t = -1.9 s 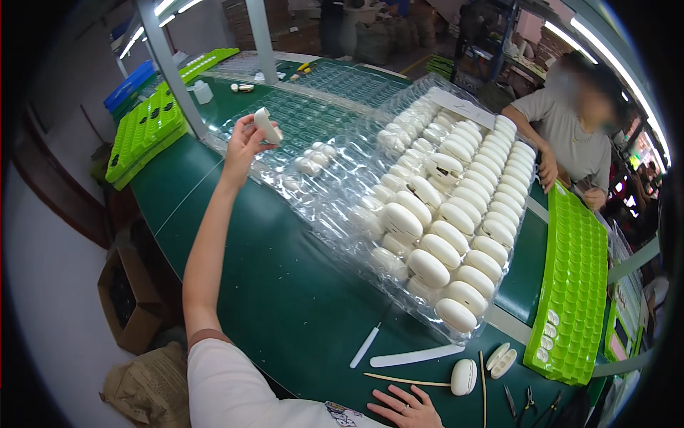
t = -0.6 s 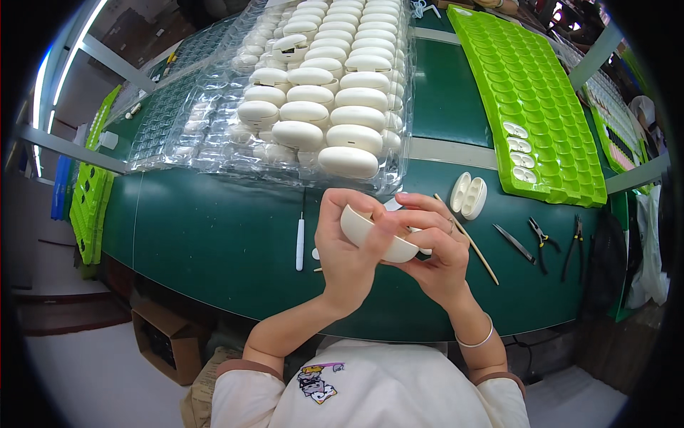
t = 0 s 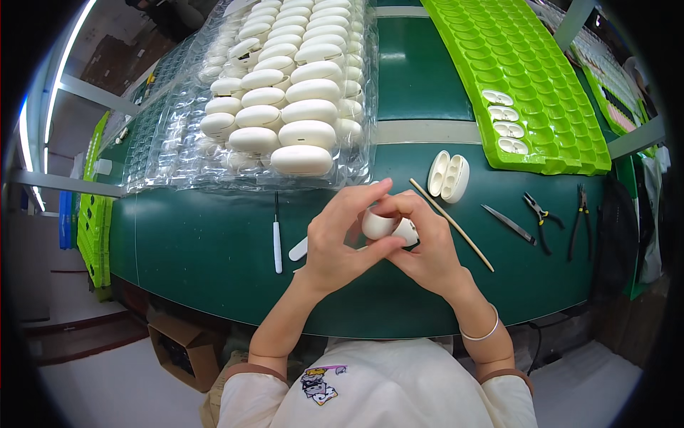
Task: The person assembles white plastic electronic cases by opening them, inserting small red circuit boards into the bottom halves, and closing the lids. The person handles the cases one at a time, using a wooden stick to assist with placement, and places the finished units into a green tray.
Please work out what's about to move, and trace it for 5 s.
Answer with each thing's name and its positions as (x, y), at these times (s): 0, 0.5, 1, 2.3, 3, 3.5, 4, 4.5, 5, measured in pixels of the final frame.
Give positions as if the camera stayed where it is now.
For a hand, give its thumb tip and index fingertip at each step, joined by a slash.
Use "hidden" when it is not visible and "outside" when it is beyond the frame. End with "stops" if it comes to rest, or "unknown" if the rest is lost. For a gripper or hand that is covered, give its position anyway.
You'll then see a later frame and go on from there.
white case bottom shell: (379, 223) (367, 230) (366, 228) (381, 234) (396, 217) (338, 230) (156, 154) hidden hidden
left hand: (395, 236)/(380, 182) (314, 221)/(346, 197) (310, 233)/(324, 182) (349, 205)/(358, 187) (371, 229)/(371, 195) (347, 251)/(345, 204) (158, 160)/(155, 146) (180, 146)/(181, 135) (161, 150)/(157, 127)
right hand: (377, 244)/(379, 207) (373, 255)/(376, 213) (377, 253)/(379, 216) (371, 262)/(387, 230) (412, 214)/(403, 210) (394, 214)/(370, 224) (337, 271)/(331, 273) (337, 271)/(334, 271) (338, 268)/(326, 246)

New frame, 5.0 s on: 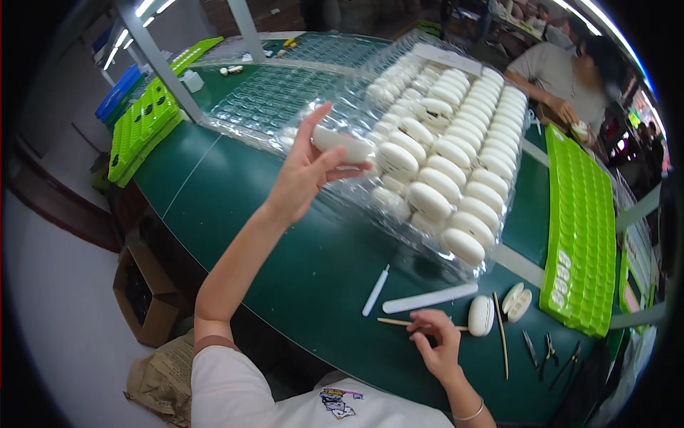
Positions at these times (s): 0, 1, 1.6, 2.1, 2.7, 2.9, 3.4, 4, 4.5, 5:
white case bottom shell: (343, 146) (464, 325) (466, 323) (469, 328) (477, 343) (476, 342) (473, 333) (453, 279) (473, 321) (473, 328)
left hand: (341, 143)/(335, 113) (458, 276)/(462, 294) (457, 288)/(471, 309) (456, 294)/(470, 314) (463, 353)/(466, 340) (463, 355)/(472, 316) (465, 352)/(470, 311) (456, 292)/(428, 254) (474, 349)/(477, 310) (471, 349)/(483, 313)
right hand: (412, 334)/(418, 314) (458, 349)/(468, 338) (456, 338)/(479, 320) (456, 342)/(475, 331) (458, 355)/(485, 329) (458, 355)/(486, 330) (459, 348)/(494, 333) (457, 334)/(485, 308) (482, 329)/(471, 306) (494, 329)/(469, 311)

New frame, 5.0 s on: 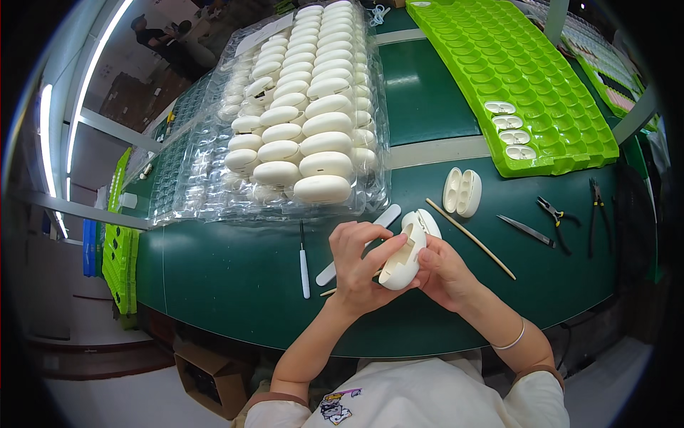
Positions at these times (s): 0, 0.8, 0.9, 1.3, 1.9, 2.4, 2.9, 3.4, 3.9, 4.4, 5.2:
white case bottom shell: (403, 258) (450, 133) (447, 117) (446, 117) (453, 114) (460, 109) (437, 114) (446, 112) (438, 116) (437, 113) (453, 112)
left hand: (424, 280)/(398, 237) (368, 134)/(391, 126) (365, 116)/(390, 111) (392, 127)/(401, 108) (407, 146)/(412, 121) (424, 148)/(423, 114) (425, 148)/(402, 99) (432, 147)/(412, 103) (423, 154)/(406, 112) (424, 152)/(410, 111) (422, 143)/(414, 104)
right hand: (423, 248)/(393, 241) (464, 117)/(427, 110) (463, 104)/(425, 100) (456, 82)/(421, 89) (462, 81)/(429, 85) (473, 76)/(429, 76) (458, 81)/(425, 84) (461, 84)/(427, 85) (455, 83)/(426, 85) (457, 80)/(428, 83) (467, 87)/(436, 82)

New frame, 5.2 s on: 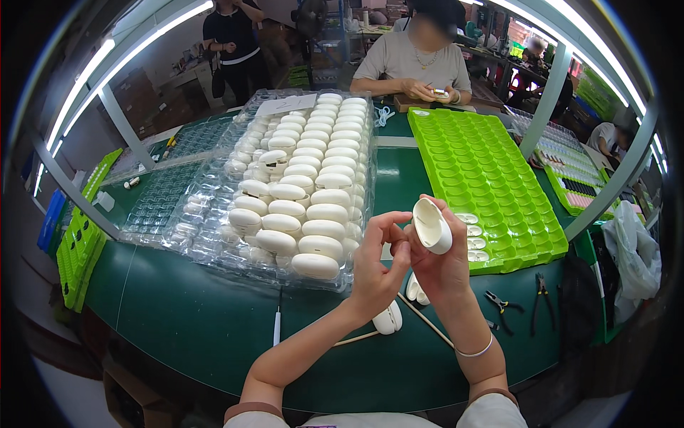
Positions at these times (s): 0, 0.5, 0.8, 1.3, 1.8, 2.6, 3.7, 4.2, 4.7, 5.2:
white case bottom shell: (432, 226) (428, 224) (491, 192) (501, 186) (504, 193) (493, 195) (446, 144) hidden hidden hidden
left hand: (405, 245)/(406, 216) (404, 242)/(402, 210) (420, 253)/(417, 228) (444, 280)/(444, 259) (468, 200)/(475, 187) (479, 190)/(484, 188) (377, 216)/(383, 214) (332, 326)/(336, 319) (158, 229)/(158, 223) (182, 238)/(187, 223)
right hand: (446, 210)/(425, 202) (444, 207)/(419, 201) (509, 193)/(496, 176) (518, 186)/(505, 174) (515, 184)/(500, 175) (504, 184)/(488, 178) (460, 144)/(463, 146) (436, 201)/(442, 188) (344, 374)/(340, 370) (338, 374)/(335, 372)

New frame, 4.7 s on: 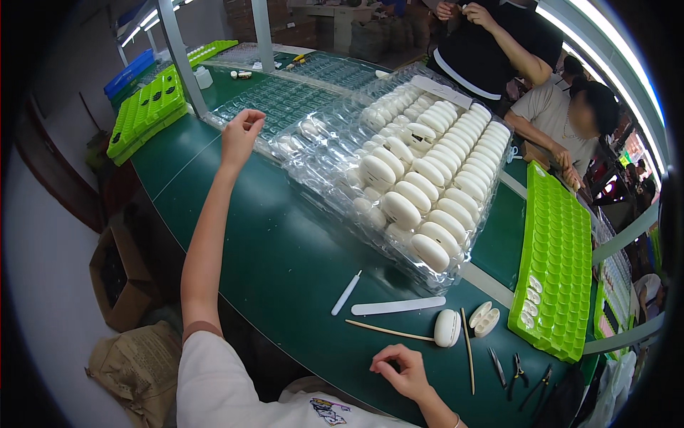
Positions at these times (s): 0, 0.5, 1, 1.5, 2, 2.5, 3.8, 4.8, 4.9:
white lidded insert with red circuit board: (399, 150) (399, 150) (399, 150) (455, 208) (453, 338) (460, 337) (455, 340) (481, 298) (495, 261)
left hand: (265, 129)/(268, 123) (274, 150)/(286, 140) (377, 144)/(390, 136) (445, 208)/(449, 192) (442, 339)/(456, 332) (442, 362)/(458, 314) (443, 369)/(457, 316) (440, 339)/(441, 285) (438, 311)/(436, 272)
right hand: (380, 362)/(379, 357) (372, 359)/(369, 356) (369, 358)/(367, 353) (448, 332)/(472, 304) (462, 346)/(464, 318) (448, 359)/(480, 328) (459, 356)/(459, 338) (481, 314)/(492, 291) (499, 274)/(506, 257)

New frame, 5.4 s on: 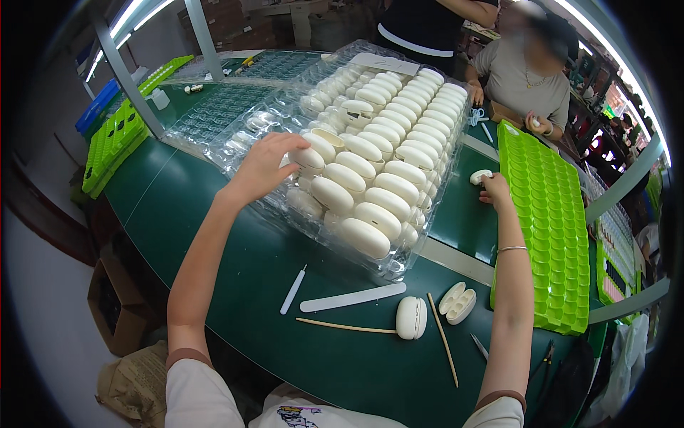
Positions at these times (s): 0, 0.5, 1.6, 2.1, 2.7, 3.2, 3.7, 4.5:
white oval hinged case: (306, 157) (390, 249) (418, 323) (415, 324) (413, 322) (411, 322) (417, 326) (406, 327)
left hand: (296, 162)/(306, 142) (375, 264)/(385, 236) (396, 362)/(412, 300) (396, 365)/(410, 297) (393, 362)/(409, 293) (379, 333)/(398, 284) (375, 335)/(395, 286) (390, 334)/(400, 324)
right hand: (481, 177)/(485, 177) (413, 283)/(418, 233) (420, 345)/(438, 276) (428, 343)/(419, 281) (424, 338)/(423, 281) (429, 340)/(427, 281) (440, 346)/(425, 285) (397, 345)/(418, 283)

